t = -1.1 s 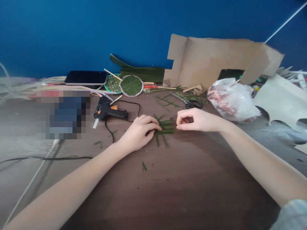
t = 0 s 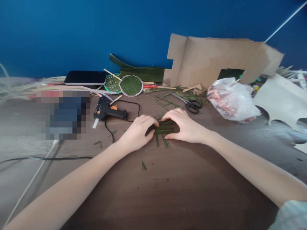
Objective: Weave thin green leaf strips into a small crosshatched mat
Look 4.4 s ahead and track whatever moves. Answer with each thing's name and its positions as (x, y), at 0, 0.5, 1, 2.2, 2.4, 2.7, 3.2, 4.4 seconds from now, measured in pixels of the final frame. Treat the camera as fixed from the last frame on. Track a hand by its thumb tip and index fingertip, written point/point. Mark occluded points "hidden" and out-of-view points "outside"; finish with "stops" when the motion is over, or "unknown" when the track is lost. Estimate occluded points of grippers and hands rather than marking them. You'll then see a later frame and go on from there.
left hand: (152, 130)/(157, 128) (153, 130)/(157, 128) (153, 130)/(158, 127) (151, 131)/(165, 131) (151, 131)/(164, 131) (151, 131)/(163, 128) (150, 131)/(161, 126) (151, 130)/(158, 127)
right hand: (165, 138)/(162, 124) (164, 138)/(162, 123) (166, 136)/(164, 122) (177, 131)/(176, 138) (181, 129)/(184, 137) (175, 134)/(183, 133) (184, 122)/(189, 121) (171, 138)/(172, 131)

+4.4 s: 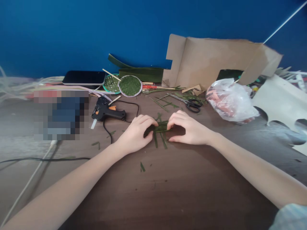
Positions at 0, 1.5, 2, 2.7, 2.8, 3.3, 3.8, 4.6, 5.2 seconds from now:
left hand: (150, 131)/(156, 127) (151, 129)/(154, 124) (152, 129)/(155, 125) (147, 124)/(152, 123) (146, 123)/(152, 123) (148, 123)/(151, 125) (154, 130)/(157, 124) stops
right hand: (170, 139)/(171, 132) (168, 131)/(165, 125) (168, 130)/(165, 126) (173, 121)/(167, 121) (173, 121)/(167, 120) (167, 128)/(161, 121) (168, 127)/(163, 125) (167, 131)/(162, 131) (168, 127)/(165, 124)

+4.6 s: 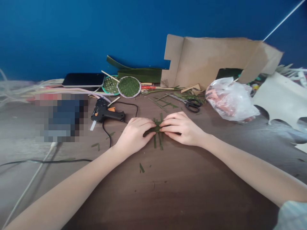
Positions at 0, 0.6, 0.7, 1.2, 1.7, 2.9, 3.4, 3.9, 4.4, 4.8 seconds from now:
left hand: (154, 132)/(155, 127) (154, 132)/(156, 127) (154, 132)/(156, 128) (154, 131)/(156, 127) (154, 131)/(156, 127) (154, 130)/(156, 126) (152, 129)/(156, 126) (147, 127)/(153, 130) (147, 128)/(155, 132) (151, 130)/(157, 133)
right hand: (166, 132)/(161, 132) (167, 127)/(164, 124) (165, 130)/(164, 124) (159, 137)/(158, 124) (162, 132)/(160, 125) (163, 131)/(162, 129) (164, 127)/(162, 128) (169, 125)/(165, 127) (172, 126)/(174, 128) (173, 128)/(174, 130)

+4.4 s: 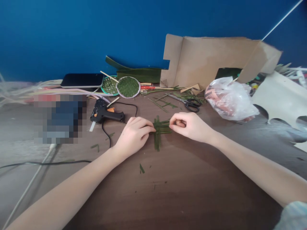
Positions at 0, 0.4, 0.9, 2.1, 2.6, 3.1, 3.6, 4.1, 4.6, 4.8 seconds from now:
left hand: (147, 129)/(155, 133) (151, 130)/(156, 133) (151, 131)/(156, 133) (149, 133)/(158, 132) (155, 131)/(158, 131) (159, 130)/(158, 131) stops
right hand: (172, 127)/(174, 128) (173, 129)/(174, 131) (172, 131)/(174, 131) (160, 146)/(161, 141) (164, 125)/(164, 126) (166, 126)/(168, 127) (174, 131)/(175, 133) stops

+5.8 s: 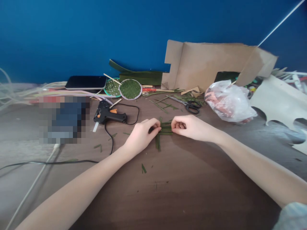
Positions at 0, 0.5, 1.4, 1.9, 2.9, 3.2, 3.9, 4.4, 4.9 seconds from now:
right hand: (174, 130)/(175, 131) (175, 131)/(176, 133) (175, 130)/(176, 132) (173, 131)/(175, 133) (176, 131)/(176, 133) (174, 132)/(174, 133) (175, 130)/(174, 132) (172, 129)/(172, 129) (171, 131)/(164, 132)

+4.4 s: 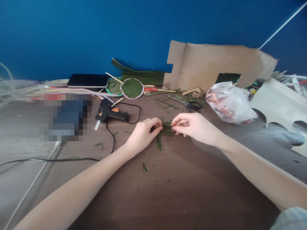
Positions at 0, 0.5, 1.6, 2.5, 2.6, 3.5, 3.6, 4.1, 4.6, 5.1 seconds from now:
left hand: (160, 129)/(161, 129) (159, 128)/(161, 129) (157, 128)/(162, 128) (160, 131)/(162, 128) (158, 132)/(162, 128) (157, 130)/(163, 128) (157, 130)/(163, 128) (154, 130)/(163, 126) (150, 128)/(161, 122) (154, 130)/(159, 125)
right hand: (174, 129)/(173, 129) (173, 131)/(165, 131) (163, 130)/(161, 132) (163, 129)/(163, 129) (163, 129)/(163, 129) (171, 130)/(170, 134) (171, 131)/(170, 136) (169, 133)/(169, 130) (167, 132)/(167, 133) (165, 135)/(165, 129)

